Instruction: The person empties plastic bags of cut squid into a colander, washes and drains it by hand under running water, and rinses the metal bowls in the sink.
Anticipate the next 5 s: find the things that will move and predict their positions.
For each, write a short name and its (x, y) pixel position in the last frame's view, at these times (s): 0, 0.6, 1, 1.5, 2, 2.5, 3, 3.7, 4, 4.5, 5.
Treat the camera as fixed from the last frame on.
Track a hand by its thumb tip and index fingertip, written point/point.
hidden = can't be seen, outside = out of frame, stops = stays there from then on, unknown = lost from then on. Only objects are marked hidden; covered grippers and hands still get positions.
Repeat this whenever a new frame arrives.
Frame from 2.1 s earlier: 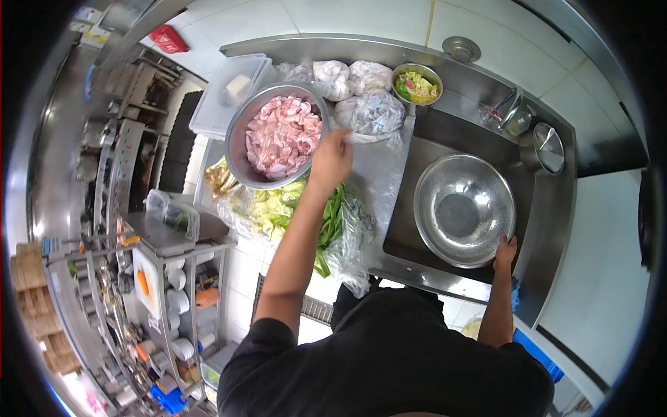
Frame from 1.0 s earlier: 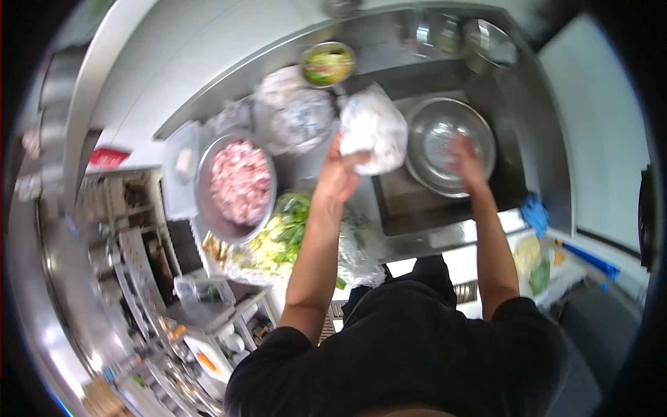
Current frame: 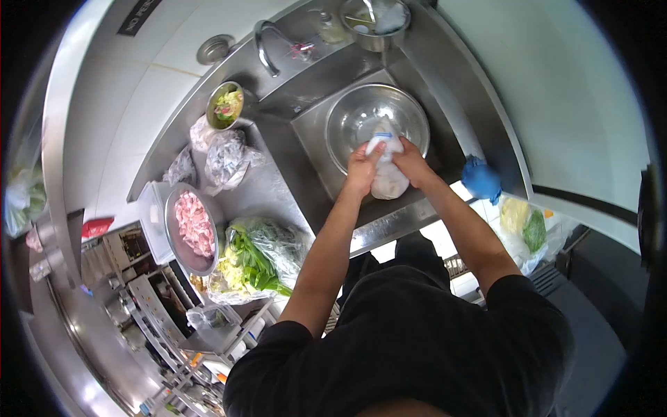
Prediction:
plastic bag of white squid: (386, 162) (378, 147) (361, 147) (355, 131) (333, 122) (178, 128) (228, 106) stops
plastic bag of white squid: (219, 177) (219, 177) (219, 177) (219, 177) (219, 177) (219, 177) (219, 177) (219, 177) (228, 160) (190, 159) (317, 155)
knotted bag of purplish-grey squid: (227, 158) (227, 158) (227, 158) (227, 158) (227, 158) (226, 151) (207, 152) (287, 179) (261, 191) (225, 178) (225, 178)
left hand: (382, 146)/(386, 144) (354, 150)/(353, 148) (348, 139)/(370, 132) (357, 122)/(369, 117) (270, 170)/(257, 165) (234, 163)/(206, 149) (203, 167)/(193, 162) (265, 166)/(274, 183) (234, 167)/(218, 154) (190, 176)/(176, 168) (296, 140)/(315, 136)
right hand: (389, 156)/(388, 141) (393, 132)/(391, 123) (369, 148)/(379, 124) (359, 110)/(360, 102) (332, 87)/(337, 82) (154, 105)/(161, 91) (232, 115)/(234, 109) (283, 189)/(273, 164) (250, 192)/(251, 169) (213, 158)/(221, 152) (322, 166)/(321, 144)

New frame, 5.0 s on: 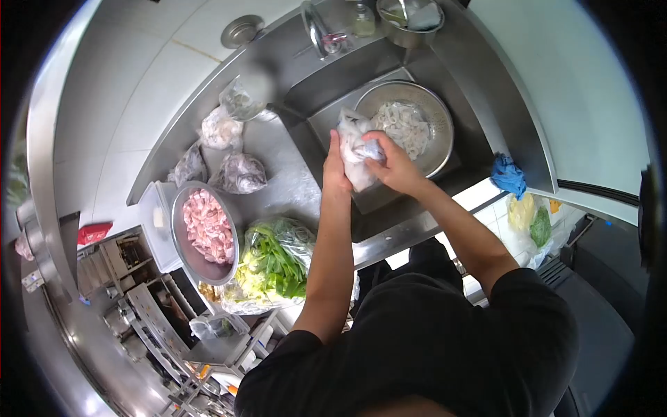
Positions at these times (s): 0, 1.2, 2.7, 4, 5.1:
plastic bag of white squid: (357, 149) (407, 131) (230, 117) (246, 88) (246, 88)
plastic bag of white squid: (221, 128) (221, 128) (215, 129) (273, 162) (409, 143)
left hand: (335, 132)/(353, 129) (385, 137)/(379, 132) (220, 146)/(204, 145) (245, 150)/(247, 151) (395, 141)/(385, 128)
right hand: (370, 159)/(369, 136) (427, 121)/(427, 107) (212, 106)/(223, 101) (262, 165)/(256, 147) (422, 133)/(427, 118)

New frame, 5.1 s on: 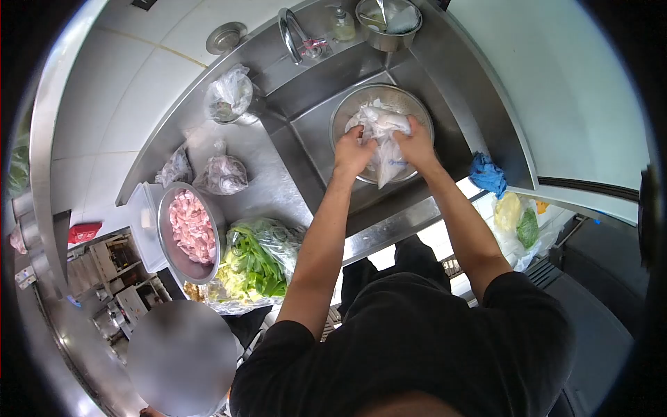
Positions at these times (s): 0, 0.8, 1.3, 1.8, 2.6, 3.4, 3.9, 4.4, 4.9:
steel colander: (381, 132) (381, 132) (381, 132) (381, 132) (381, 132) (375, 135) (348, 127) stops
plastic bag of white squid: (386, 144) (389, 138) (363, 113) (202, 114) (228, 96) (226, 102) stops
left hand: (370, 142)/(361, 129) (365, 130)/(395, 120) (358, 147)/(371, 155) (283, 168)/(289, 163) (258, 167)/(266, 162) (338, 150)/(336, 157) (318, 129)/(301, 126) (332, 125)/(346, 128) (334, 132)/(317, 128)
right hand: (396, 133)/(402, 119) (396, 118)/(402, 118) (367, 82)/(374, 81) (189, 97)/(193, 85) (224, 119)/(226, 104) (360, 98)/(356, 81) (363, 108)/(362, 90) (341, 131)/(346, 129) (347, 126)/(346, 114)

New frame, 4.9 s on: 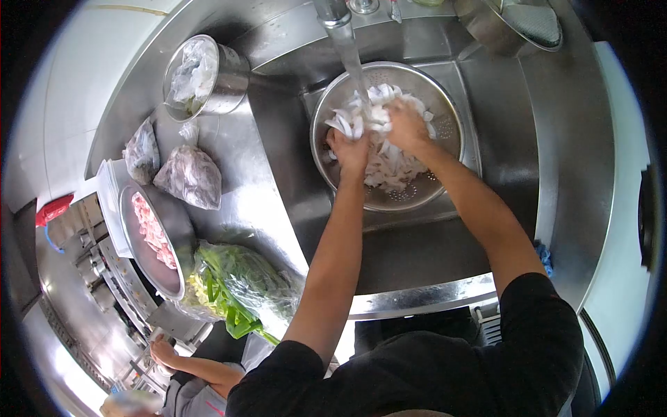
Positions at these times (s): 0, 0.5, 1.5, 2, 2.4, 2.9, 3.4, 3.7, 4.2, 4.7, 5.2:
left hand: (364, 130)/(340, 118) (370, 120)/(369, 116) (372, 124)/(354, 116) (365, 115)/(369, 113) (369, 109)/(368, 116) (379, 141)/(361, 140) (373, 127)/(364, 126) (383, 113)/(369, 116) (378, 138)/(368, 138) (368, 123)/(366, 125) (367, 103)/(368, 115)
right hand: (385, 128)/(388, 109) (370, 116)/(375, 115) (382, 124)/(386, 109) (377, 114)/(385, 114) (370, 127)/(373, 128) (400, 140)/(412, 125) (384, 139)/(393, 125) (376, 126)/(384, 117) (402, 146)/(417, 116) (380, 142)/(383, 128) (374, 127)/(372, 117)

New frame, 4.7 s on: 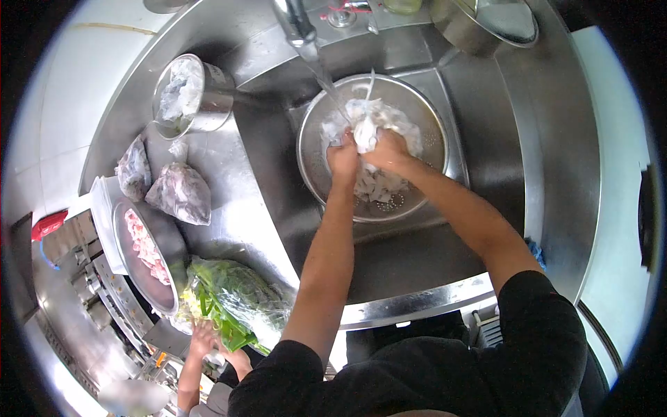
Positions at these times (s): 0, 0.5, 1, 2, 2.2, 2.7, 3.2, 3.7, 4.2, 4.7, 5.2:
left hand: (352, 134)/(351, 137) (350, 115)/(353, 127) (368, 138)/(371, 142) (362, 153)/(345, 148) (364, 153)/(339, 163) (369, 148)/(365, 146) (377, 152)/(369, 149) (353, 139)/(361, 144) (360, 164)/(354, 171) (361, 150)/(349, 158) (358, 138)/(370, 150)
right hand: (364, 153)/(367, 138) (358, 138)/(356, 129) (369, 153)/(370, 141) (390, 151)/(385, 134) (389, 133)/(386, 118) (382, 155)/(383, 137) (375, 170)/(377, 160) (362, 152)/(363, 133) (389, 161)/(414, 149) (374, 145)/(383, 120) (363, 144)/(362, 121)

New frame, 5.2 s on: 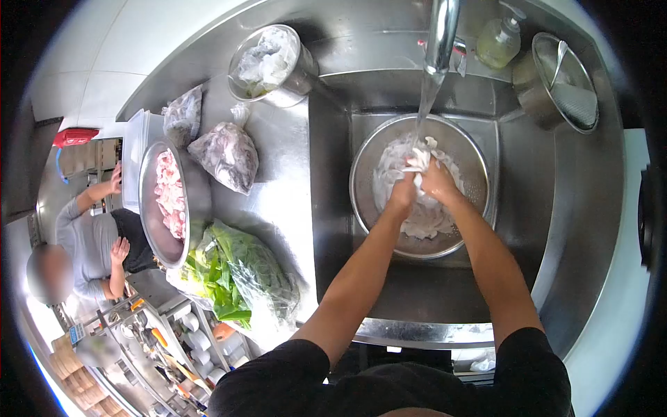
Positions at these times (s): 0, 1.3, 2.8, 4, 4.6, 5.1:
left hand: (411, 164)/(416, 178) (393, 165)/(418, 165) (423, 155)/(405, 155) (404, 168)/(414, 180) (431, 151)/(423, 148) (423, 103)/(444, 112)
right hand: (415, 171)/(419, 150) (408, 181)/(420, 177) (419, 188)/(423, 165) (422, 200)/(425, 185) (440, 184)/(438, 173) (382, 119)/(384, 110)

